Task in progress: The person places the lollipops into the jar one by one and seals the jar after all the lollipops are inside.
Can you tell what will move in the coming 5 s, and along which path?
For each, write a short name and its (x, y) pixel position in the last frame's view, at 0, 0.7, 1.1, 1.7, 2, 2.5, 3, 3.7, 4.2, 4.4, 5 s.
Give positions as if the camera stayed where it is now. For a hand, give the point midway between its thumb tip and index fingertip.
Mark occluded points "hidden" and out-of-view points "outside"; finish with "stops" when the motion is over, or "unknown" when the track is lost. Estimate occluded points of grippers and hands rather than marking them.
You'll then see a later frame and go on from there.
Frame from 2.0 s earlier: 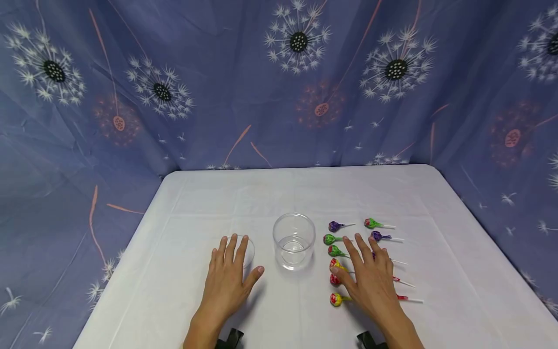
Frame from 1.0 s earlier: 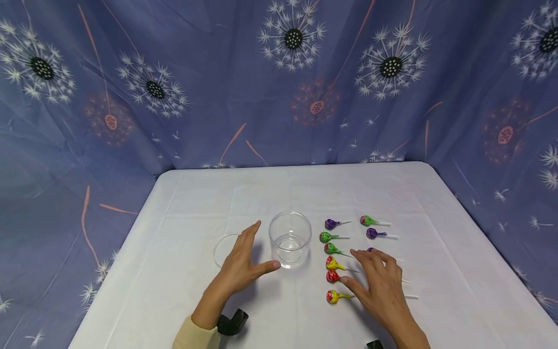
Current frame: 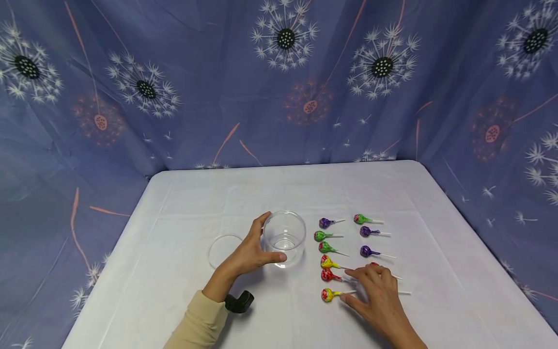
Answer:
red lollipop: hidden (383, 291) (383, 291) (383, 291) (383, 291) (383, 292) (380, 291) (381, 288) (388, 287) (381, 274) (340, 239)
right hand: (349, 287) (383, 288) (401, 293) (407, 299) (406, 298) (407, 300) (407, 297) (401, 289) (399, 280) (391, 269) (351, 233)

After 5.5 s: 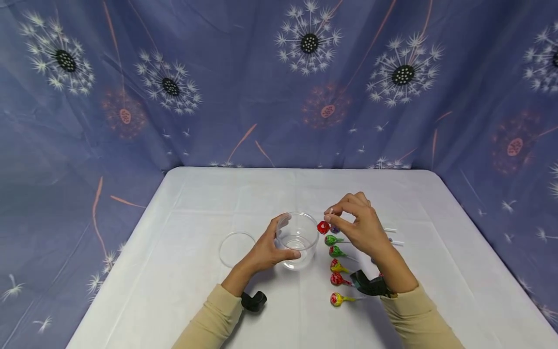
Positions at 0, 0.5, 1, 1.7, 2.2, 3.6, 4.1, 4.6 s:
red lollipop: (323, 227) (299, 229) (295, 235) (295, 248) (298, 244) stops
right hand: (332, 220) (304, 219) (299, 226) (299, 226) (326, 223) (407, 266) (405, 279) (405, 284)

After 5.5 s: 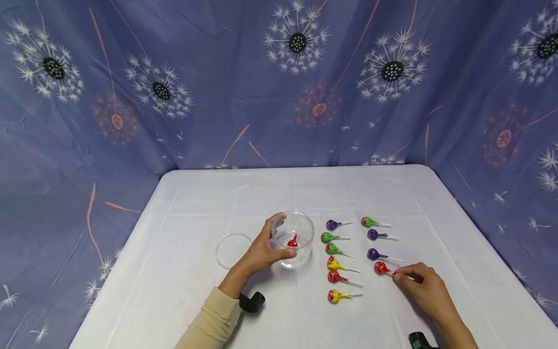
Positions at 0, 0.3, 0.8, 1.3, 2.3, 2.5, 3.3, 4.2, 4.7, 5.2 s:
red lollipop: (382, 269) (383, 268) (376, 262) (349, 235) (295, 230) (291, 234) (286, 242) hidden hidden hidden
right hand: (402, 276) (403, 272) (392, 257) (362, 229) (302, 222) (296, 226) (291, 233) (302, 224) (329, 220) (354, 226)

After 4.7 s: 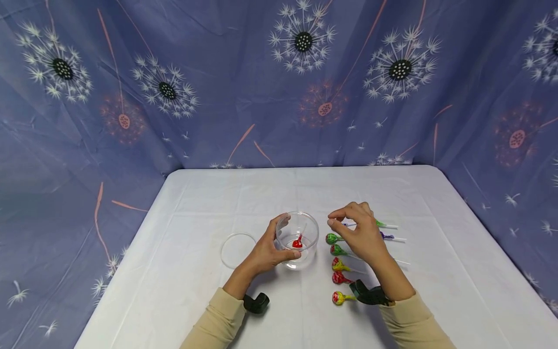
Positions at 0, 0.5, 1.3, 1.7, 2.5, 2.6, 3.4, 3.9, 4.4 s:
purple lollipop: (379, 256) (379, 256) (379, 256) (379, 256) (380, 257) (379, 256) (382, 253) (355, 231) (323, 221)
right hand: (334, 221) (360, 227) (401, 248) (401, 259) (403, 262) (403, 262) (393, 245) (364, 222) (330, 211)

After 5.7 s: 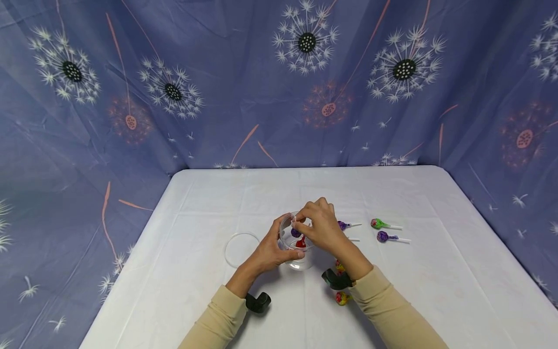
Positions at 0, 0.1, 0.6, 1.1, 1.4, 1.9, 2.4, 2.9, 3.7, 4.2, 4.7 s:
purple lollipop: (296, 233) (295, 233) (294, 244) stops
right hand: (299, 224) (299, 224) (298, 224) (324, 212) (353, 207) (386, 214) (398, 224) (403, 235) (404, 239) (405, 238) (403, 231)

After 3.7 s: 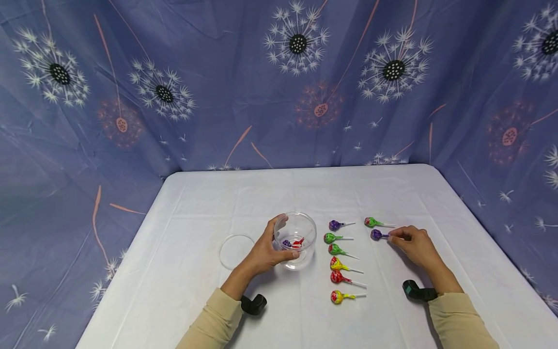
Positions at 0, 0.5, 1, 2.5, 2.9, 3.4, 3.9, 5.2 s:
purple lollipop: (378, 235) (377, 234) (378, 233) (314, 216) (298, 224) (291, 230) (290, 233) (293, 235)
right hand: (397, 237) (397, 236) (395, 228) (325, 209) (306, 218) (298, 224) (296, 226) (319, 204)

